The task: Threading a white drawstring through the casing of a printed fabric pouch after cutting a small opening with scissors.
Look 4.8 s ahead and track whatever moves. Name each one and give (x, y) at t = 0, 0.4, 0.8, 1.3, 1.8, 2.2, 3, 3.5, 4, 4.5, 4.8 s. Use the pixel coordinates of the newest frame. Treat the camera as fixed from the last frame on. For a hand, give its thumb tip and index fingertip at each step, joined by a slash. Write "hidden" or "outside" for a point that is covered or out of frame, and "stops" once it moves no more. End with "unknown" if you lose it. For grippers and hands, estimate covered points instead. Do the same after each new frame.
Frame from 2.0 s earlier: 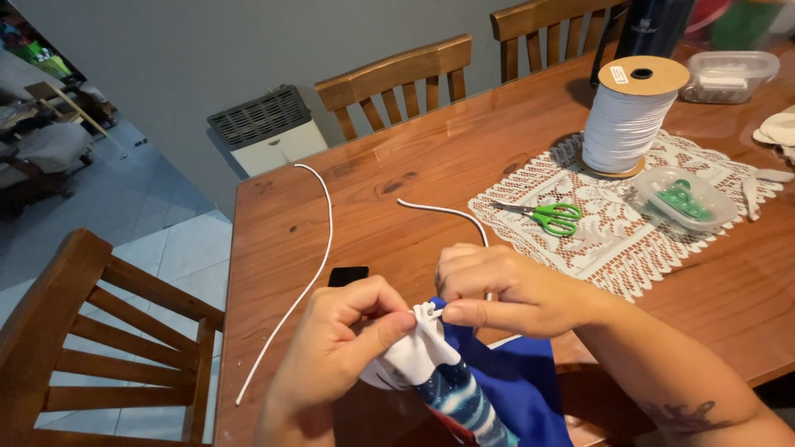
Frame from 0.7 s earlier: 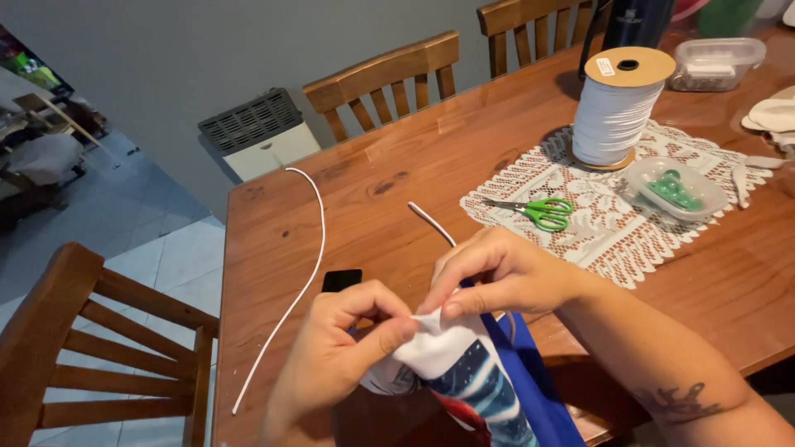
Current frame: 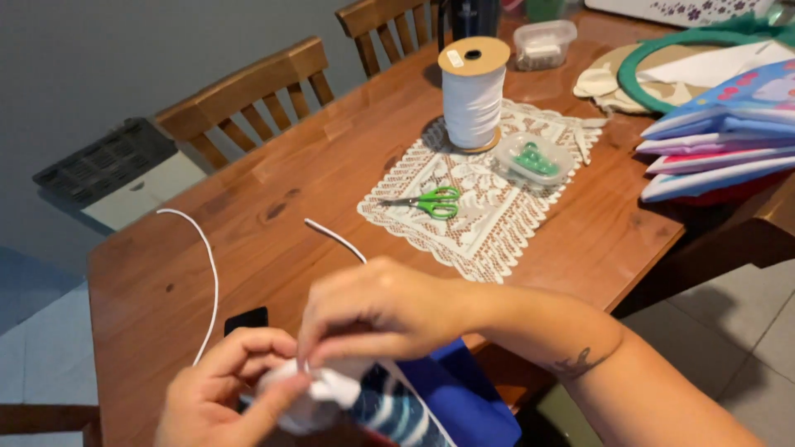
blue and white Spider-Man pouch: (397, 400) (387, 414) (370, 406) (368, 423) (372, 427) (374, 439) (339, 372) (368, 421) (382, 433) (375, 440) (371, 431)
white drawstring cord: (345, 243) (321, 249) (299, 252) (294, 262) (293, 264) (300, 263) (273, 278) (296, 284) stops
left hand: (308, 376)/(299, 351) (315, 383)/(277, 363) (283, 358)/(289, 354) (294, 362)/(295, 359) (308, 368)/(292, 337) (322, 381)/(292, 342) (144, 427)/(141, 443) (296, 355)/(293, 355) (332, 365)/(309, 325) (324, 383)/(285, 364) (299, 371)/(303, 358)
right hand: (318, 362)/(303, 367) (311, 366)/(304, 364) (310, 333)/(304, 332) (326, 334)/(309, 338) (328, 344)/(308, 349) (330, 374)/(280, 377) (402, 213)/(384, 181) (317, 351)/(303, 342) (302, 364)/(302, 370) (309, 381)/(275, 379) (313, 344)/(308, 346)

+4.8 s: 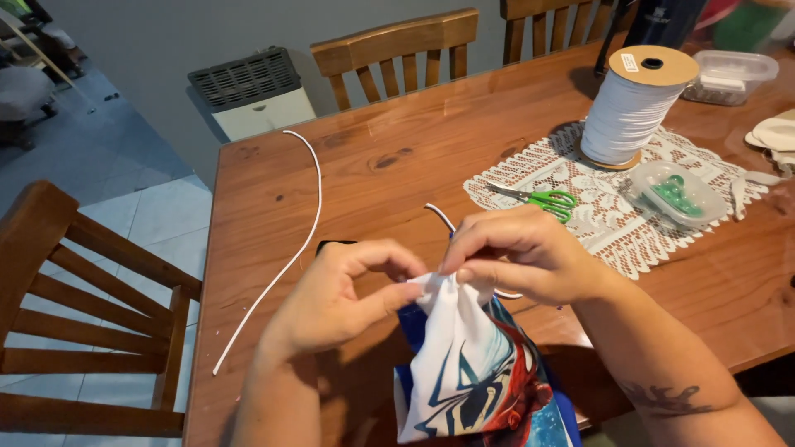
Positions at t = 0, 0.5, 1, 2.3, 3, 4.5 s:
blue and white Spider-Man pouch: (478, 366) (459, 373) (452, 372) (441, 353) (439, 376) (461, 353)
white drawstring cord: (445, 219) (440, 216) (444, 216) (495, 295) (484, 309) (459, 229)
left hand: (427, 292)/(430, 282) (410, 266)/(413, 269) (416, 274)/(414, 276) (414, 284)/(413, 268) (431, 293)/(418, 278) (268, 387)/(271, 388)
right hand: (450, 273)/(442, 273) (444, 264)/(439, 264) (439, 276)/(434, 277) (474, 262)/(465, 259) (459, 293)/(433, 259) (523, 276)/(521, 266)

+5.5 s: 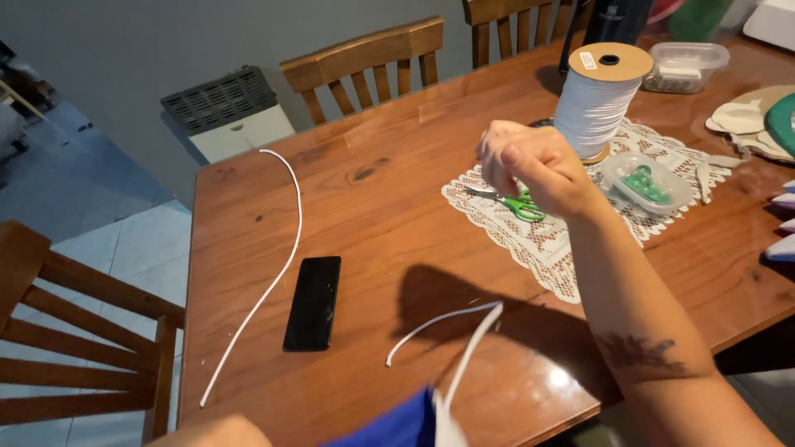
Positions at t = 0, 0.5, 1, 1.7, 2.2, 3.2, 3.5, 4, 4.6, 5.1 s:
blue and white Spider-Man pouch: (397, 426) (411, 338) (444, 269) (475, 347) (464, 336) (470, 349) (471, 356) (471, 360) (445, 324) (463, 365)
white drawstring cord: (478, 329) hidden hidden hidden hidden hidden hidden hidden hidden (368, 366)
left hand: (362, 418)/(379, 401) (325, 248)/(325, 248) (393, 271)/(390, 277) (432, 338)/(396, 295) (405, 290)/(405, 285) (394, 283)/(399, 268) (409, 305)/(402, 281) (408, 294)/(406, 296) (305, 298)/(304, 313) (402, 262)/(406, 274)
right hand: (504, 153)/(512, 201) (421, 240)/(425, 224) (474, 212)/(425, 203) (437, 331)/(410, 317) (421, 291)/(419, 285) (428, 282)/(413, 280) (429, 297)/(391, 279) (427, 289)/(406, 278) (543, 208)/(537, 155) (426, 271)/(407, 259)

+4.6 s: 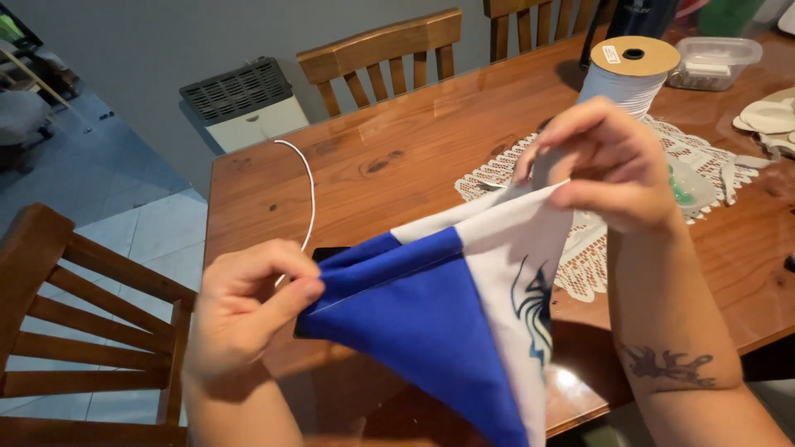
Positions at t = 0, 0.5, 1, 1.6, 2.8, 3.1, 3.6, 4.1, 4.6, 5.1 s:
blue and white Spider-Man pouch: (453, 310) (471, 353) (482, 370) (477, 365) (493, 377) (481, 360) (483, 367) (465, 343) (473, 328) (480, 353)
white drawstring cord: hidden (377, 351) (374, 375) (377, 363) (381, 397) (381, 376) (382, 378) (372, 369) (364, 379) (356, 388)
left hand: (316, 282)/(315, 297) (412, 250)/(416, 262) (440, 313)/(411, 272) (425, 291)/(415, 277) (437, 334)/(418, 294) (411, 283)/(410, 284) (419, 291)/(417, 244) (392, 277)/(389, 293) (346, 316)/(339, 329) (416, 273)/(416, 278)
right hand: (555, 199)/(550, 145) (435, 259)/(417, 247) (428, 311)/(411, 295) (426, 306)/(428, 289) (431, 322)/(424, 316) (435, 275)/(434, 269) (432, 287)/(420, 284) (459, 250)/(448, 230) (622, 127)/(542, 184) (437, 280)/(423, 269)

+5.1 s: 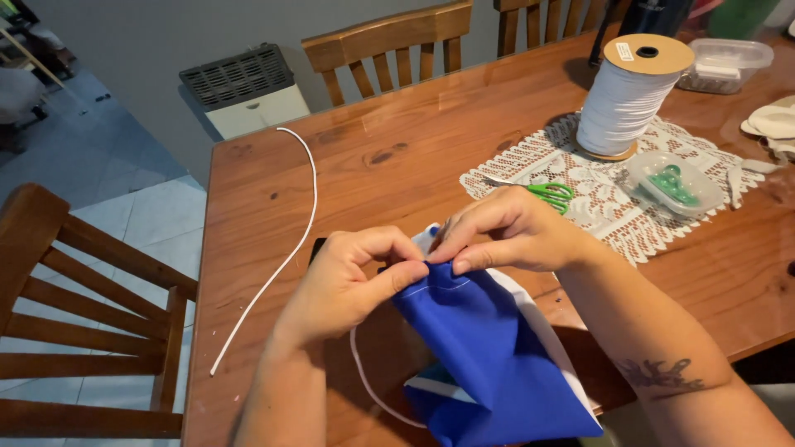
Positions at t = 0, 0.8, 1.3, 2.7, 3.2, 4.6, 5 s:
blue and white Spider-Man pouch: (491, 348) (488, 345) (489, 340) (451, 311) (462, 265) (529, 222) (489, 231)
white drawstring cord: (364, 379) (371, 374) (380, 356) (361, 381) hidden (343, 169) (253, 144)
small metal safety pin: hidden hidden hidden hidden (301, 201) (273, 180) (164, 168)
left hand: (427, 265)/(428, 270) (424, 269)/(424, 259) (401, 258)/(412, 243) (345, 217)/(343, 224) (283, 201)/(283, 212) (254, 180)/(256, 188) (155, 183)/(153, 195)
right hand: (449, 272)/(435, 261) (429, 265)/(429, 264) (446, 241)/(438, 241) (467, 229)/(492, 218) (569, 177)/(583, 155) (628, 133)/(640, 114) unknown

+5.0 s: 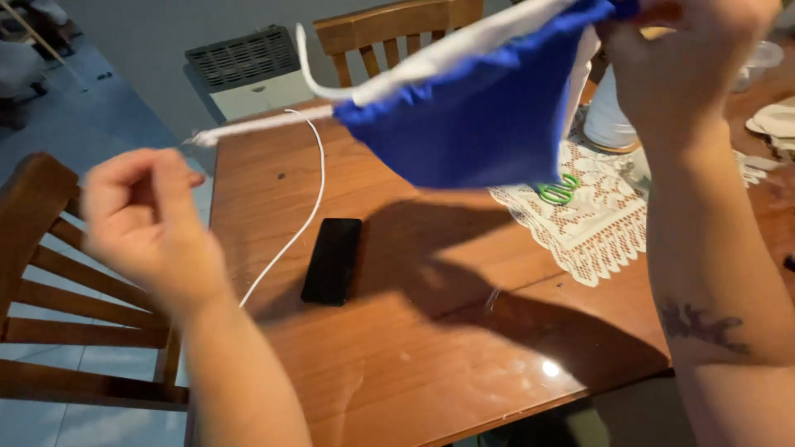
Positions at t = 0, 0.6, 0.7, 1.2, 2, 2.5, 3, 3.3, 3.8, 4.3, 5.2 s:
blue and white Spider-Man pouch: (495, 221) (450, 230) stops
white drawstring cord: (273, 122) (434, 341) (438, 338) (425, 324) (430, 321) (422, 332) (419, 328) (427, 334) (429, 305) (427, 320) (431, 297)
small metal safety pin: (189, 140) (399, 373) (405, 369) (410, 366) (419, 361) (397, 348) (379, 337) (378, 339) (377, 342) hidden hidden
left hand: (177, 156)/(175, 167) (390, 374)/(390, 382) (396, 371)/(397, 380) (413, 372)/(418, 377) (406, 368)/(413, 369) (433, 375)/(439, 376) (370, 343)/(370, 347) (389, 332)/(393, 312) (406, 284)/(415, 273) (421, 293)/(424, 288) (428, 304)/(428, 308)

